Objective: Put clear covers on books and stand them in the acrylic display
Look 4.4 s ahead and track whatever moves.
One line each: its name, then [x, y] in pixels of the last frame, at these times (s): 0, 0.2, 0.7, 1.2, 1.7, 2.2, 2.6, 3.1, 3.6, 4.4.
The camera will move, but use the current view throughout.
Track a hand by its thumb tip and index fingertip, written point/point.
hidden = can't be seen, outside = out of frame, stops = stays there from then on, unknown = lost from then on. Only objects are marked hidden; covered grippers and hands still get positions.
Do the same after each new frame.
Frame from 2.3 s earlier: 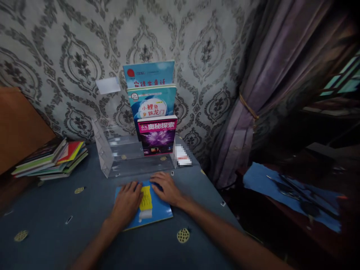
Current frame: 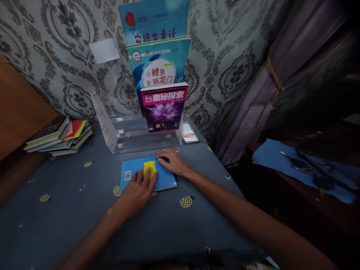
blue book with yellow heart: [147, 174] [146, 172] [145, 156] [146, 173] [148, 176] stops
left hand: [155, 191]/[157, 174] [152, 188]/[154, 176] [131, 160]/[132, 164] [133, 160]/[134, 169] [133, 157]/[136, 158] [134, 158]/[140, 155] [134, 158]/[140, 155] [134, 158]/[139, 154] [135, 158]/[139, 154] [149, 155]/[152, 151]
right hand: [158, 159]/[154, 160] [157, 155]/[155, 159] [163, 148]/[157, 150] [155, 160]/[159, 165] [158, 158]/[168, 164] [137, 172]/[135, 162] [138, 172]/[137, 160] [157, 164]/[155, 155] [160, 160]/[155, 156] [164, 157]/[157, 155]

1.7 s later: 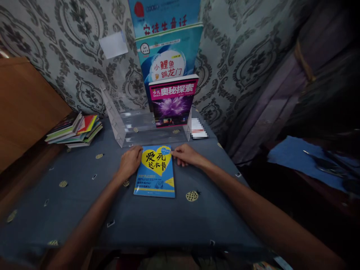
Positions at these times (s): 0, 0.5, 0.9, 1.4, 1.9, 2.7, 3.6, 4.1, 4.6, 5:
blue book with yellow heart: [155, 170] [156, 171] [156, 171] [155, 171] [155, 171] [156, 172] [150, 172] [140, 170] stops
left hand: [141, 151]/[143, 152] [142, 152]/[147, 149] [142, 152]/[148, 149] [141, 153]/[147, 149] [143, 152]/[146, 149] [156, 150]/[160, 146] [163, 161]/[160, 154] [161, 158]/[160, 156] [162, 156]/[159, 157] [161, 153]/[158, 156]
right hand: [165, 153]/[175, 159] [145, 165]/[143, 156] [145, 165]/[144, 155] [164, 159]/[162, 150] [167, 155]/[162, 151] [171, 152]/[164, 150] [170, 154]/[165, 146] [173, 150]/[169, 142] stops

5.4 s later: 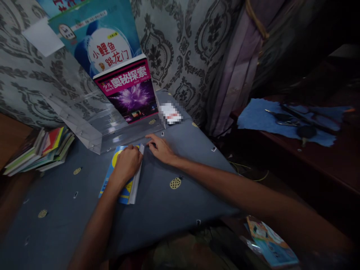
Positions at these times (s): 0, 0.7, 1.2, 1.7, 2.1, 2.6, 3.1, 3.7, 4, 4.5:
blue book with yellow heart: [121, 173] [122, 174] [126, 173] [130, 166] [132, 164] [129, 164] [129, 165] [129, 167] [129, 166] [126, 165]
left hand: [138, 151]/[137, 154] [140, 154]/[138, 153] [120, 163]/[121, 158] [118, 171]/[118, 168] [125, 171]/[123, 168] [145, 185]/[145, 172] [141, 182]/[144, 173] [132, 178]/[136, 172] [118, 172]/[120, 162] [115, 176]/[120, 163]
right hand: [150, 145]/[143, 137] [148, 148]/[139, 139] [145, 153]/[137, 147] [140, 147]/[135, 143] [141, 147]/[136, 142] [142, 160]/[137, 153] [143, 165]/[138, 157] [146, 182]/[138, 157] [146, 182]/[139, 158] [128, 202]/[118, 196]

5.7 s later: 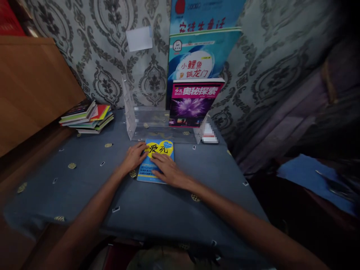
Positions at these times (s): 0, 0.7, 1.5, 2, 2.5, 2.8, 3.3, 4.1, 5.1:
blue book with yellow heart: [156, 160] [158, 160] [157, 161] [157, 160] [159, 158] [160, 156] [161, 141] [171, 166] [167, 167]
left hand: [148, 151]/[150, 148] [148, 151]/[150, 148] [147, 151]/[150, 146] [148, 148]/[145, 143] [157, 156]/[151, 146] [157, 154]/[152, 144] [160, 145]/[156, 129] [171, 186]/[178, 176] [160, 162]/[163, 156]
right hand: [152, 171]/[148, 160] [164, 159]/[164, 148] unknown

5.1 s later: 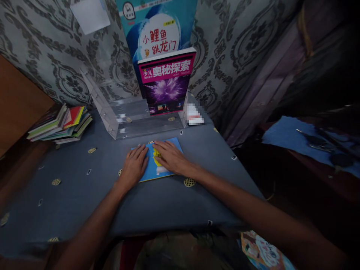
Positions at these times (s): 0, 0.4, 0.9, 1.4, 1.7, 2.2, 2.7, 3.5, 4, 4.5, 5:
blue book with yellow heart: [156, 160] [156, 161] [159, 160] [158, 159] [158, 158] [157, 160] [159, 161] [159, 160] [159, 160] [159, 159] [158, 143]
left hand: [148, 157]/[150, 149] [147, 158]/[149, 150] [146, 157]/[147, 149] [181, 167]/[186, 159] [183, 171]/[188, 164] [184, 182]/[189, 170] [139, 159]/[141, 150] [133, 177]/[138, 168] [144, 188]/[143, 175] [152, 178]/[155, 165] [134, 153]/[137, 150]
right hand: [155, 157]/[149, 147] [162, 153]/[159, 142] [171, 138]/[165, 136] [172, 135]/[167, 134] [171, 136]/[167, 135] [171, 142]/[164, 140] [169, 145]/[163, 143] [169, 146]/[163, 144] [168, 147]/[161, 144] [167, 147]/[161, 143] [186, 124]/[171, 136]

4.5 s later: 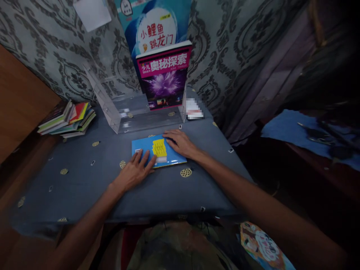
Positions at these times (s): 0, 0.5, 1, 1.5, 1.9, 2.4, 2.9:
blue book with yellow heart: [158, 151] [156, 135] [160, 128] [149, 134] [154, 131] [161, 132] [163, 133]
left hand: [151, 169]/[154, 157] [133, 144]/[137, 141] [140, 128]/[142, 132] [149, 135]/[143, 130] [149, 136]/[142, 128] [149, 137]/[144, 130] [149, 141]/[145, 131]
right hand: [166, 140]/[160, 137] [183, 117]/[170, 129] [166, 134]/[163, 131] [166, 136]/[163, 134] [168, 137]/[167, 133] [167, 137]/[173, 144] [166, 138]/[173, 144]

